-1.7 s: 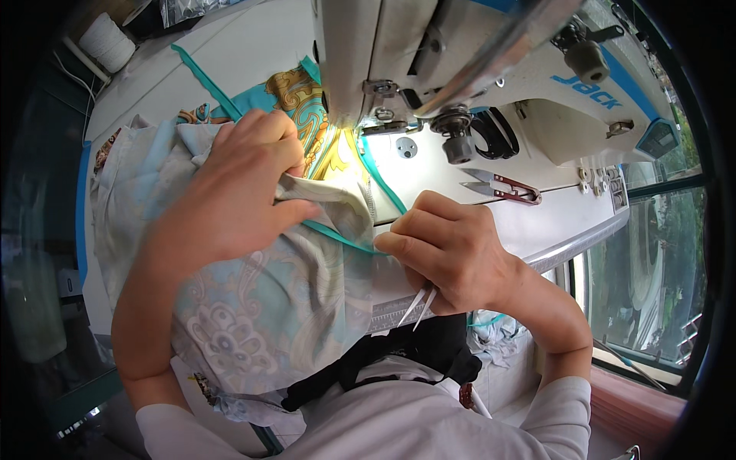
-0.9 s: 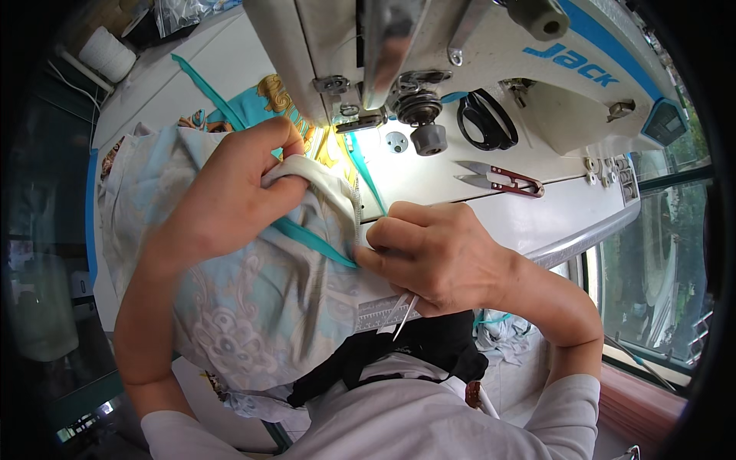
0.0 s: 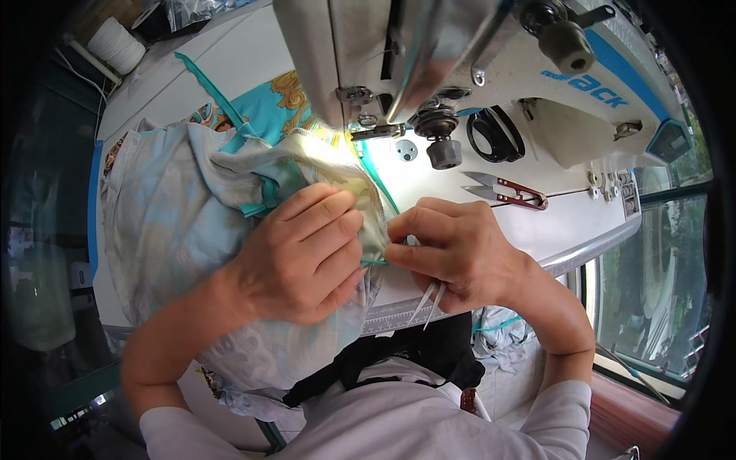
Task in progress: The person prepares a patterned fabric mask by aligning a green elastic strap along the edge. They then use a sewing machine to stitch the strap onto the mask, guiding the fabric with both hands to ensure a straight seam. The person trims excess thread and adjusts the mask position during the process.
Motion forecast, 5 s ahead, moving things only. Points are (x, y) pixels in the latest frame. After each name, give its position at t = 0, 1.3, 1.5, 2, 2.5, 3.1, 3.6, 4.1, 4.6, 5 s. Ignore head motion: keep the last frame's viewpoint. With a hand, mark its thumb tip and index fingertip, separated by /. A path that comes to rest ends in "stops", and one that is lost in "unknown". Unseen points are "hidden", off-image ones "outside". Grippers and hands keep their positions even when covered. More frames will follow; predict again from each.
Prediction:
green strap: (382, 260) (386, 248) (386, 249) (387, 247) (392, 235) (374, 238) (381, 229) (374, 227) stops
metal tweezers: (432, 296) (423, 261) (423, 263) (422, 265) (418, 266) (400, 272) (417, 245) stops
left hand: (351, 272)/(350, 244) (336, 276)/(357, 223) (335, 275)/(356, 224) (336, 275)/(358, 216) (344, 270)/(367, 213) (338, 275)/(359, 233) (342, 271)/(368, 211) (337, 261)/(364, 210) (338, 253)/(368, 213) (332, 255)/(366, 211)
right hand: (420, 271)/(399, 255) (417, 236)/(374, 211) (418, 242)/(375, 217) (422, 244)/(378, 219) (416, 229)/(394, 208) (397, 242)/(382, 223) (418, 225)/(387, 193) (409, 230)/(380, 203) stops

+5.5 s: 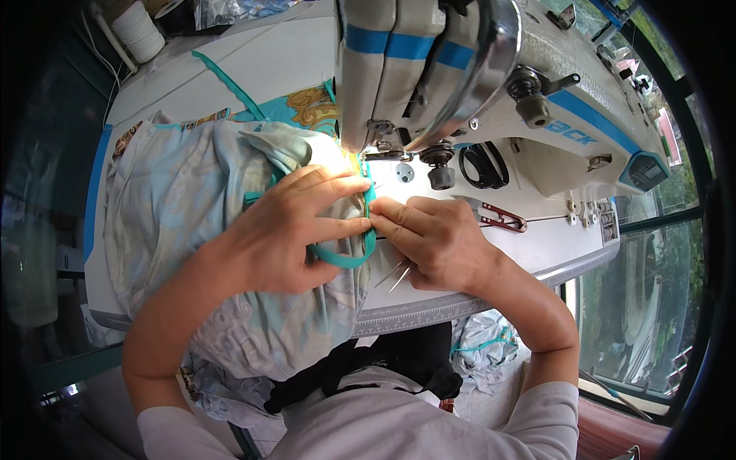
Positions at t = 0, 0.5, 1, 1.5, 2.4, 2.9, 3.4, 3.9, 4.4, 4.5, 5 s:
green strap: (370, 238) (374, 239) (373, 238) (375, 229) (372, 230) (373, 230) (373, 226) (369, 213) stops
metal tweezers: (405, 270) (404, 270) (402, 267) (403, 252) (406, 263) (401, 260) (400, 258) (396, 241) stops
left hand: (328, 261)/(367, 224) (331, 262)/(368, 225) (332, 258)/(369, 221) (334, 253)/(371, 208) (334, 260)/(364, 209) (336, 259)/(366, 209) (333, 258)/(365, 208) (334, 237)/(363, 189) (335, 233)/(353, 189) (340, 232)/(350, 192) (349, 204)/(351, 196)
right hand: (404, 253)/(379, 219) (404, 247)/(379, 217) (407, 249)/(378, 216) (402, 234)/(382, 207) (400, 236)/(387, 215) (399, 237)/(388, 215) (400, 230)/(381, 209) (399, 216)/(383, 196) (396, 223)/(380, 198) (396, 225)/(382, 200) (397, 218)/(377, 202)

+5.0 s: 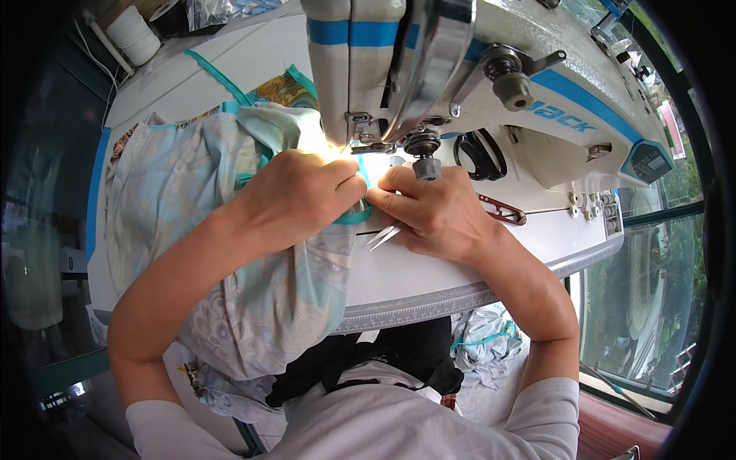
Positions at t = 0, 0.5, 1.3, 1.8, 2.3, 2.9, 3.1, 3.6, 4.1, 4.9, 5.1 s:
patterned fabric piece: (224, 205) (225, 204) (225, 212) (226, 212) (227, 211) (225, 207) (223, 207) (224, 206) (221, 209) (231, 246) (217, 250)
green strap: (366, 208) (361, 211) (365, 212) (363, 214) (362, 213) (362, 204) (362, 201) (365, 195) (360, 198) (323, 213) (272, 198)
metal tweezers: (389, 232) (386, 235) (387, 235) (401, 249) (397, 256) (396, 246) (394, 240) (396, 234) (446, 214) (519, 184) (535, 178)
left hand: (342, 199)/(343, 191) (326, 200)/(345, 178) (329, 210)/(350, 189) (333, 212)/(354, 187) (331, 224)/(352, 188) (332, 214)/(353, 180) (331, 208)/(352, 176) (335, 197)/(350, 178) (334, 200)/(349, 180) (233, 152)/(250, 151) (212, 190)/(222, 193)
right hand: (392, 212)/(370, 196) (389, 209)/(365, 195) (385, 214)/(380, 202) (397, 225)/(374, 201) (391, 230)/(371, 199) (395, 218)/(371, 195) (383, 214)/(374, 193) (401, 203)/(376, 182) (419, 151)/(420, 148) (477, 190)/(477, 171) (325, 233)/(306, 212)

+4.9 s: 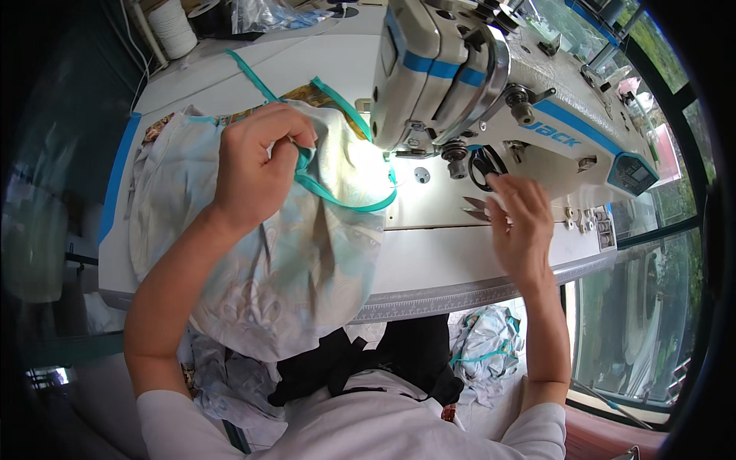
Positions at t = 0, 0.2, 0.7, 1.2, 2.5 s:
patterned fabric piece: (270, 230) (253, 234) (226, 203) (214, 210) (214, 210)
green strap: (357, 208) (312, 191) (328, 220) (391, 249) (364, 253)
left hand: (281, 146)/(298, 147) (253, 179)/(264, 182) (174, 226)/(173, 198) (378, 264)/(373, 267) (374, 308)/(381, 298)
right hand: (485, 198)/(486, 182) (356, 227)/(343, 205) (338, 226)/(333, 210) (434, 290)/(427, 274) (395, 304)/(395, 304)

